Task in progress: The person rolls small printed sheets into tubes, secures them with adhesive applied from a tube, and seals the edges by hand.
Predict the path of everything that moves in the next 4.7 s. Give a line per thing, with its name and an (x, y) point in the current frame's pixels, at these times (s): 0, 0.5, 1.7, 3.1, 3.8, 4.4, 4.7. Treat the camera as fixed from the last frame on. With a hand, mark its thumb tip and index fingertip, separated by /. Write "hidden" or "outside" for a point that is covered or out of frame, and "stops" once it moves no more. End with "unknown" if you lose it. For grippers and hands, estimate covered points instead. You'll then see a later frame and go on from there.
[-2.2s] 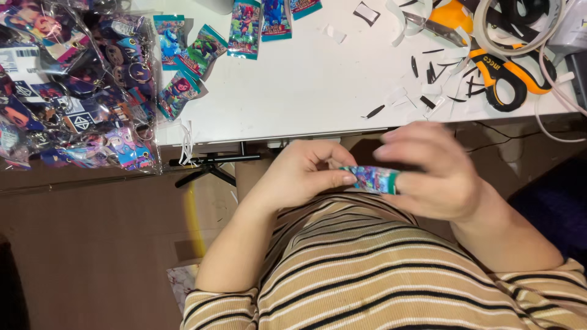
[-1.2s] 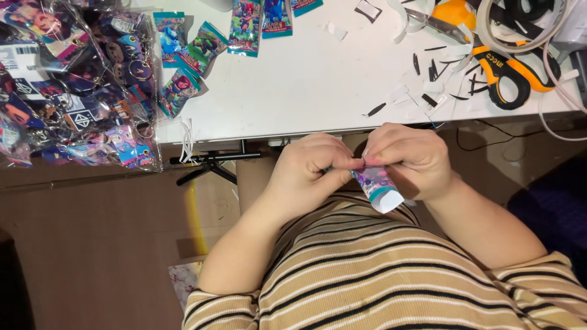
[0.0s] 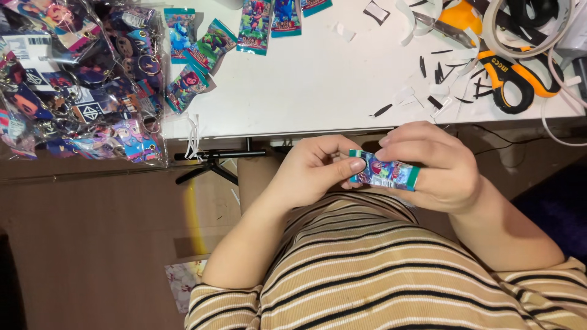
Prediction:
purple and teal printed paper packet: (383, 172) (382, 175) (375, 168) (391, 169) (376, 189) (373, 178) (331, 112)
left hand: (360, 163)/(364, 162) (359, 170)/(365, 165) (352, 165)/(361, 150) (366, 162)/(369, 154) (362, 167)/(365, 168) (351, 162)/(359, 159) (320, 123)/(321, 114)
right hand: (378, 186)/(387, 171) (379, 190)/(371, 156) (367, 180)/(379, 152) (371, 160)/(379, 153) (369, 154)/(374, 171) (361, 152)/(362, 162) (366, 89)/(366, 70)

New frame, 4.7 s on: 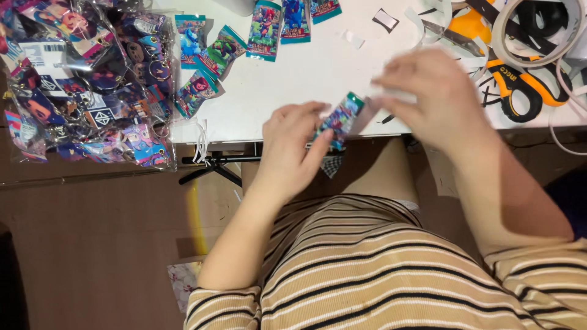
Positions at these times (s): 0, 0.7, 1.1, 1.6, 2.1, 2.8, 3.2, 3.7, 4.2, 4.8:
purple and teal printed paper packet: (339, 120) (338, 99) (335, 101) (335, 101) (335, 101) (335, 101) (335, 101) (335, 101) (335, 101) (354, 127)
small black adhesive patch with white backing: (385, 20) (365, 92) (367, 121) (371, 133) (376, 137) (375, 135) (375, 134) (371, 111) (386, 120) (409, 133)
left hand: (329, 132)/(329, 122) (343, 113)/(342, 100) (355, 132)/(357, 126) (365, 140)/(364, 137) (370, 147)/(369, 141) (369, 148)/(369, 141) (370, 147)/(370, 143) (347, 128)/(351, 124) (364, 129)/(367, 126) (356, 131)/(351, 113)
right hand: (375, 98)/(375, 79) (370, 95)/(366, 79) (372, 117)/(373, 115) (373, 136)/(371, 133) (377, 141)/(376, 136) (378, 142)/(376, 139) (380, 134)/(378, 138) (455, 50)/(461, 77) (399, 120)/(398, 115) (422, 128)/(422, 129)

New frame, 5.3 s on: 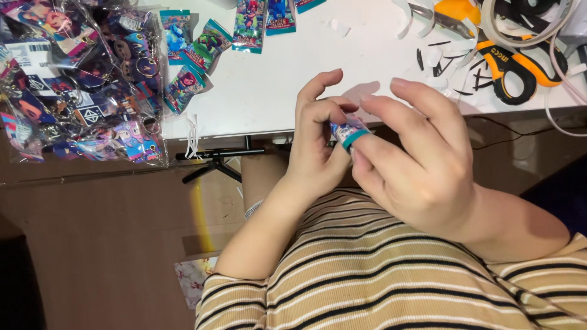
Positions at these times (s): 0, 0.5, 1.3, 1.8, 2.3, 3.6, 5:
purple and teal printed paper packet: (349, 130) (340, 127) (351, 130) (365, 140) (358, 139) (363, 156) (366, 149)
small black adhesive patch with white backing: hidden hidden hidden hidden (365, 139) (369, 161) hidden
left hand: (356, 129)/(342, 122) (346, 126)/(336, 113) (339, 122)/(337, 114) (348, 137)/(351, 126) (347, 140)/(353, 123) (352, 148)/(354, 144) (351, 147)/(358, 127)
right hand: (359, 146)/(365, 142) (360, 146)/(347, 133) (347, 148)/(343, 131) (353, 148)/(363, 145) (375, 166)/(391, 136) (367, 131)/(362, 143) (353, 158)/(358, 131)

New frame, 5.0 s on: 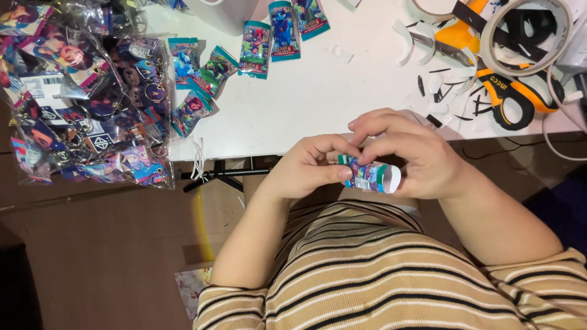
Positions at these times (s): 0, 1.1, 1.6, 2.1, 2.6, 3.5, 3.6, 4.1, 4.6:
purple and teal printed paper packet: (369, 175) (281, 48) (297, 77) stops
teal-edged printed paper sheet: hidden hidden hidden (342, 124) (344, 119) (326, 122) (326, 121) (326, 120) (327, 128)
small black adhesive patch: hidden hidden hidden (339, 118) (341, 110) (383, 77) stops
left hand: (354, 173)/(360, 153) (280, 69)/(281, 70) (284, 96)/(261, 73) (328, 137)/(320, 123) (308, 131)/(321, 110) (310, 156)/(322, 138) (311, 156)/(323, 137) (316, 150)/(324, 138) (319, 151)/(319, 137)

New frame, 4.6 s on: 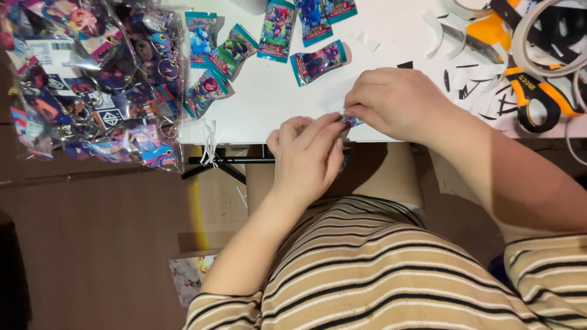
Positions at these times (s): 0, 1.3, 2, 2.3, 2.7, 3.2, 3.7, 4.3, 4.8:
teal-edged printed paper sheet: (348, 117) (390, 151) (370, 124) (359, 117) (356, 120) stops
left hand: (338, 140)/(340, 125) (376, 168)/(382, 155) (344, 119)/(351, 115) (337, 113)/(338, 98) (357, 132)/(341, 115) (359, 140)/(339, 115) (360, 139)/(338, 117) (365, 138)/(336, 112) (364, 139)/(340, 103)
right hand: (352, 106)/(353, 104) (396, 142)/(396, 153) (405, 103)/(400, 84) (378, 113)/(380, 96) (373, 109)/(370, 98) (359, 116)/(350, 105) (355, 118)/(346, 105) (375, 144)/(372, 142) (368, 131)/(358, 130)

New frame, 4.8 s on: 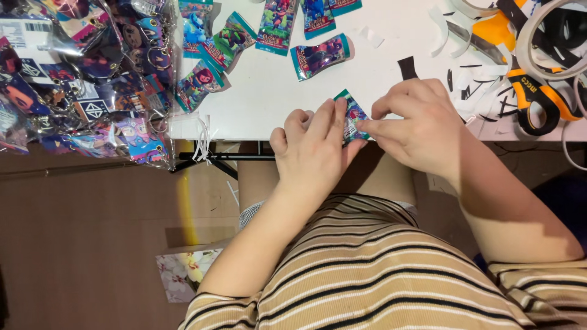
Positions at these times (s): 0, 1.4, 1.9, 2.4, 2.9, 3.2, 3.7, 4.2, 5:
teal-edged printed paper sheet: (353, 119) (345, 126) (363, 137) (402, 164) (402, 184) (391, 194) (397, 197) (394, 232) (399, 220)
left hand: (362, 137)/(339, 99) (335, 125)/(337, 94) (354, 148)/(348, 138) (376, 172)/(371, 153) (385, 188)/(381, 176) (381, 192)/(379, 180) (378, 198)/(381, 191) (375, 216)/(382, 210) (370, 209)/(373, 202)
right hand: (367, 129)/(357, 127) (355, 141)/(361, 124) (363, 145)/(369, 139) (435, 167)/(426, 157) (403, 214)/(397, 160) (392, 199)/(401, 195) (382, 216)/(394, 201) (387, 242)/(387, 208) (411, 245)/(434, 236)

